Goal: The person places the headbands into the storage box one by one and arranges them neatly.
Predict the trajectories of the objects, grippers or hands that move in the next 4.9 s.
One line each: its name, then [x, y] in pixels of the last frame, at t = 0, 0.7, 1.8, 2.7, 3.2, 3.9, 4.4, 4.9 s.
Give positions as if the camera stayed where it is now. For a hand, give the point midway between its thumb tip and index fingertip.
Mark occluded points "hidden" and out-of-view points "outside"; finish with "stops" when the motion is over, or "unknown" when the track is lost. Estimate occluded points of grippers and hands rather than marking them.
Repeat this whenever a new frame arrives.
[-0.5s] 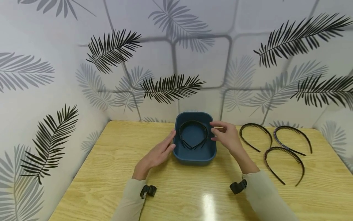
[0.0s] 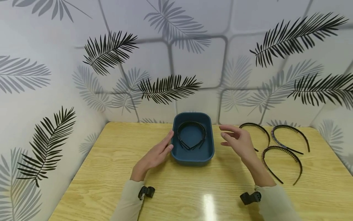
right hand: [218, 129] [241, 134] [276, 137] [292, 146] [288, 151] [282, 156] stops

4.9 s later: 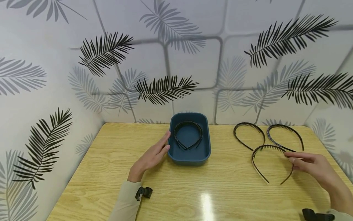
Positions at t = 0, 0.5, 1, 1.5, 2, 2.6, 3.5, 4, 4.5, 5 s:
black toothed headband with beads: [272, 162] [271, 155] [263, 152] [255, 148] [247, 147] [238, 146] [222, 137] [213, 133] [203, 129] [195, 128]
right hand: [278, 152] [278, 147] [272, 146] [264, 143] [257, 142] [248, 141] [233, 133] [224, 128] [216, 125] [208, 122]

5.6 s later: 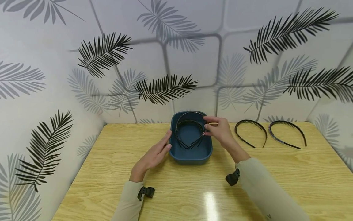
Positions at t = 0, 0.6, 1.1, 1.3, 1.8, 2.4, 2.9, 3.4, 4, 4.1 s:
right hand: [204, 121] [200, 121] [197, 122] [197, 122] [197, 123] [200, 121] [202, 123] [212, 121] [230, 118] [232, 118]

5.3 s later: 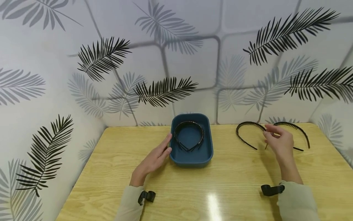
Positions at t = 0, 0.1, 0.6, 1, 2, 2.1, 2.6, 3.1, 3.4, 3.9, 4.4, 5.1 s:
black toothed headband: [252, 135] [252, 135] [252, 135] [252, 135] [252, 135] [252, 135] [251, 136] [247, 136] [245, 136] [245, 133] [243, 127] [235, 124]
right hand: [257, 127] [258, 128] [261, 132] [259, 136] [258, 139] [259, 139] [259, 138] [254, 137] [252, 136] [253, 134] [251, 129] [243, 125]

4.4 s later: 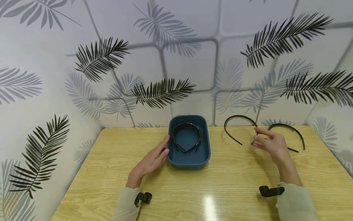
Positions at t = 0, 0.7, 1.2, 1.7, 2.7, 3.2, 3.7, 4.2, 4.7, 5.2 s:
black toothed headband: [240, 129] [232, 125] [225, 125] [215, 127] [199, 133] [191, 132] [188, 131] [187, 132] stops
right hand: [248, 131] [241, 127] [234, 127] [224, 128] [209, 133] [202, 130] [198, 129] [197, 129] stops

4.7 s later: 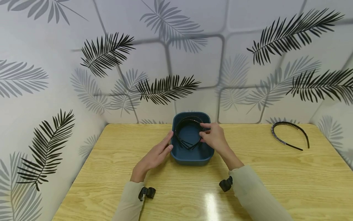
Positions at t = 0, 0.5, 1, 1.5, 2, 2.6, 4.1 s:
right hand: [199, 127] [199, 128] [199, 130] [199, 130] [203, 130] [212, 129] [233, 128]

